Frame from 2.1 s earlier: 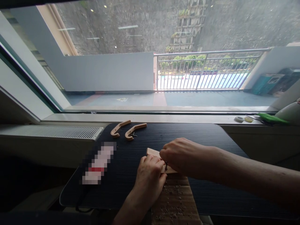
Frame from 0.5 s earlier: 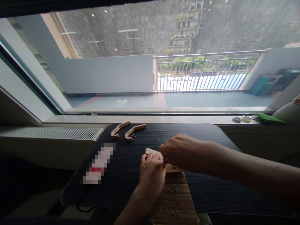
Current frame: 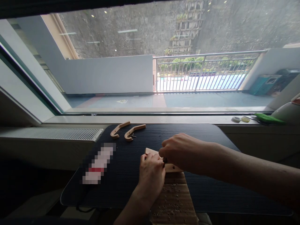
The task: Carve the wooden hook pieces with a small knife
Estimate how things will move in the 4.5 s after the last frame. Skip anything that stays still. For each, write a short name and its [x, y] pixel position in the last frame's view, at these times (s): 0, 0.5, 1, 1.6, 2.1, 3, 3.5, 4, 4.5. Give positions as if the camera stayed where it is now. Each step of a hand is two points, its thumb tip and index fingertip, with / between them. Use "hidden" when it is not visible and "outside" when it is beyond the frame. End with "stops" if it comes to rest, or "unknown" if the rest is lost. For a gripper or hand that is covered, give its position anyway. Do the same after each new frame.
small dark-handled knife tool: [165, 159] [165, 158] [166, 160] [166, 160] [167, 159] [168, 160] [169, 162] [164, 166] [165, 165]
left hand: [163, 165]/[166, 167] [163, 166]/[165, 166] [163, 166]/[166, 166] [166, 167]/[166, 168] [164, 168]/[165, 169] [167, 172]/[166, 174] [166, 173]/[167, 173] [165, 171]/[167, 171] [167, 172]/[167, 168]
right hand: [174, 156]/[174, 162] [171, 158]/[169, 158] [174, 156]/[173, 161] [174, 158]/[173, 162] [175, 157]/[174, 160] [177, 157]/[177, 161] [178, 160]/[178, 164] [169, 162]/[167, 166] [173, 164]/[171, 166]

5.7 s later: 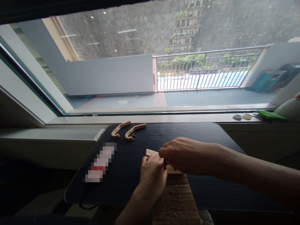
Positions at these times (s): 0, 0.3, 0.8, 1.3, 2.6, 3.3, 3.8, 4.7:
right hand: [173, 163]/[172, 164] [173, 161]/[173, 163] [176, 161]/[173, 165] [173, 159]/[172, 161] [174, 160]/[172, 162] [174, 161]/[171, 164] [172, 160]/[168, 159] [171, 158]/[171, 160]

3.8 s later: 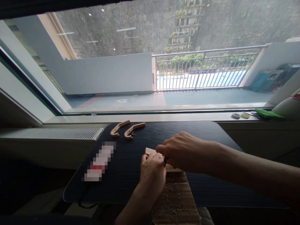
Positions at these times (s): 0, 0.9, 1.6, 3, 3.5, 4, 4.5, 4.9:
right hand: [171, 158]/[167, 157] [171, 156]/[170, 158] [169, 161]/[168, 161] [168, 155]/[173, 155] [171, 158]/[173, 160] [175, 159]/[174, 164] [172, 157]/[174, 160] [176, 158]/[176, 163]

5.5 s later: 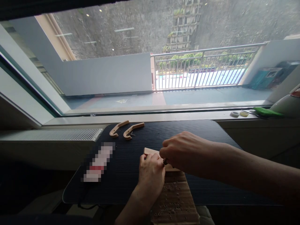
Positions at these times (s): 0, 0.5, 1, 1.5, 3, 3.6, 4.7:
left hand: [162, 164]/[165, 166] [163, 165]/[165, 166] [163, 164]/[165, 166] [163, 165]/[165, 165] [162, 165]/[164, 167] [165, 171]/[164, 168] [164, 167]/[166, 165]
right hand: [172, 158]/[172, 162] [172, 154]/[174, 161] [173, 157]/[175, 162] [172, 159]/[169, 158] [170, 158]/[169, 159] [170, 158]/[169, 161] [165, 160]/[167, 160]

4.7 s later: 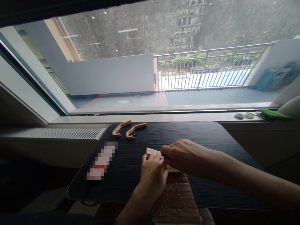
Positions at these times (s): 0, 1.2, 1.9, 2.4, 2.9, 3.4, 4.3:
left hand: [167, 168]/[168, 165] [167, 168]/[168, 164] [167, 167]/[168, 164] [161, 168]/[164, 164] [161, 168]/[165, 168] [161, 169]/[166, 169] [164, 168]/[167, 163]
right hand: [168, 160]/[170, 160] [172, 161]/[171, 160] [171, 161]/[172, 161] [172, 155]/[174, 159] [173, 155]/[172, 158] [170, 154]/[172, 157] [170, 160]/[170, 163]

